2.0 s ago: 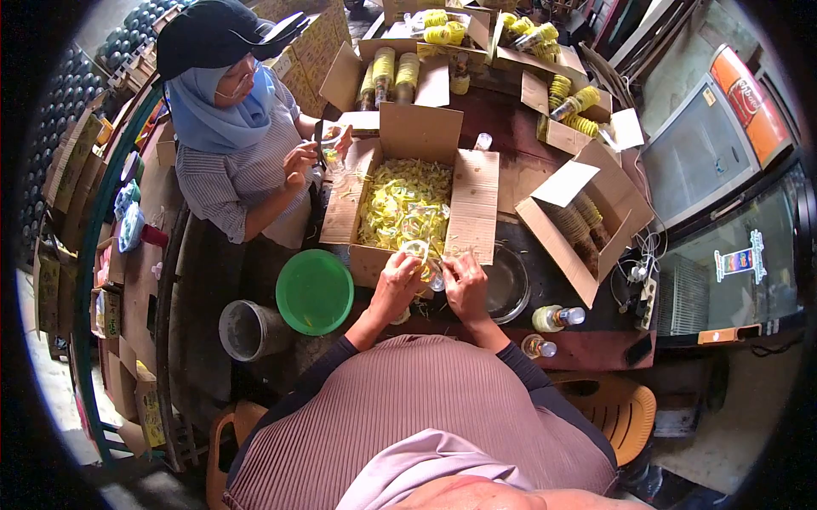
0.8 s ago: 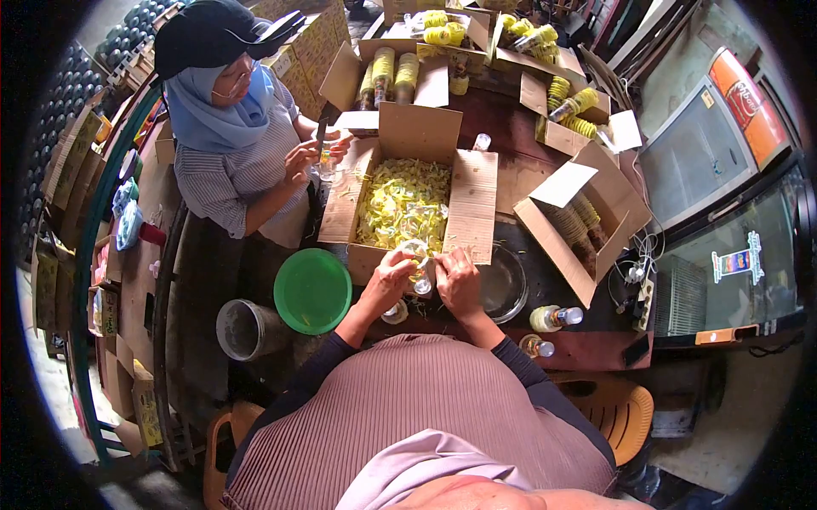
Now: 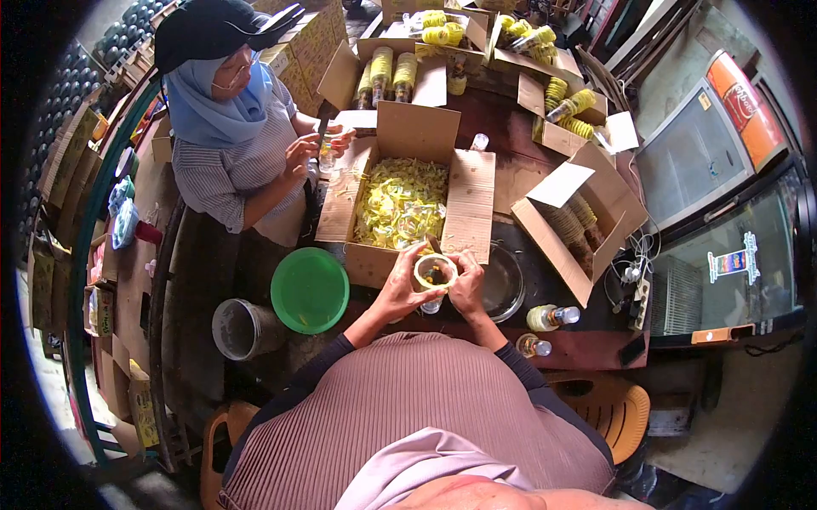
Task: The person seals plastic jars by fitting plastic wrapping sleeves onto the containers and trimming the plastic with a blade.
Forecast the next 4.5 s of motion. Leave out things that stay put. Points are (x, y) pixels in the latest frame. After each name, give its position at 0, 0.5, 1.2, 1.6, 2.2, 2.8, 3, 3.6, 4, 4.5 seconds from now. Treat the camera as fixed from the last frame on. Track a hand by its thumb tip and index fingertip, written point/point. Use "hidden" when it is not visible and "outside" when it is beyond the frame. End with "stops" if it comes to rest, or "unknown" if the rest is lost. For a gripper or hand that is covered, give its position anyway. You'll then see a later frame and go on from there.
clear plastic cup with yellow rim: (434, 278) (427, 279) (420, 295) (423, 298) (426, 296) (409, 301) (409, 300) (395, 305) (385, 283) (390, 277)
flat metal blade: (437, 247) (457, 250) (438, 260) (433, 267) (436, 266) (431, 271) (434, 270) (455, 265) (447, 284) (445, 287)
left hand: (439, 287)/(426, 243) (433, 293)/(420, 258) (411, 306)/(424, 278) (416, 309)/(422, 280) (427, 311)/(427, 280) (422, 299)/(424, 284) (423, 297)/(424, 283) (388, 280)/(417, 285) (371, 268)/(383, 255) (399, 282)/(386, 259)
right hand: (443, 260)/(444, 254) (461, 262)/(464, 258) (435, 286)/(435, 272) (439, 282)/(440, 277) (446, 275)/(448, 273) (443, 280)/(440, 280) (443, 279)/(441, 280) (458, 273)/(458, 275) (447, 296)/(453, 290) (448, 295)/(445, 294)

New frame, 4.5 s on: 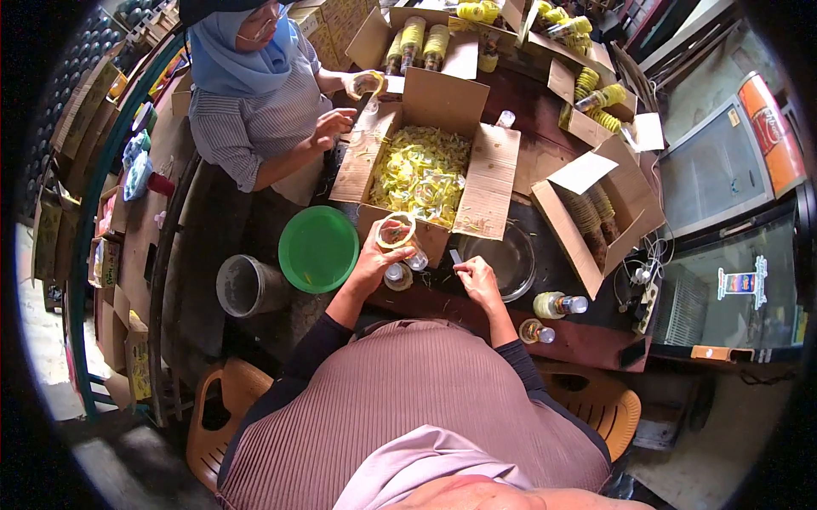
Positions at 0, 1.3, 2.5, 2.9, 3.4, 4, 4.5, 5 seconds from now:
clear plastic cup with yellow rim: (402, 241) (578, 320) (546, 335) stops
flat metal blade: (456, 259) (607, 302) (602, 313) (537, 262) (503, 240) (486, 228) (481, 232) (481, 234)
left hand: (411, 246)/(400, 221) (428, 258)/(424, 240) (401, 279)/(399, 255) (408, 281)/(398, 251) (412, 284)/(399, 264) (408, 285)/(397, 266) (412, 288)/(400, 266) (415, 289)/(405, 269)
right hand: (458, 267)/(456, 266) (578, 327)/(603, 309) (582, 316)/(596, 313) (532, 277)/(533, 270) (507, 250)/(507, 250) (484, 242)/(487, 238) (479, 247)/(482, 242) (479, 247)/(483, 243)

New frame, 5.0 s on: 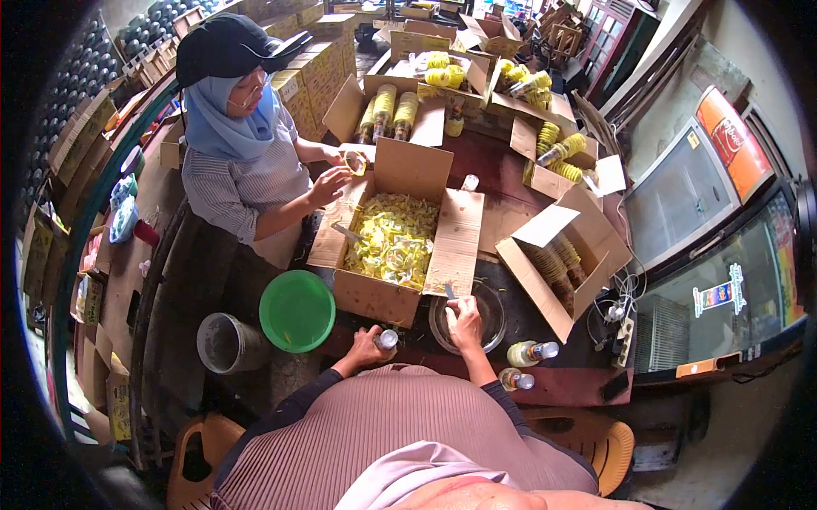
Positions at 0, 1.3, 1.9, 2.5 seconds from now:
flat metal blade: (449, 293) (401, 313) (386, 317) (388, 315)
right hand: (448, 306)/(451, 301) (395, 341)/(404, 317) (391, 350)/(391, 321) (391, 349)/(391, 320)

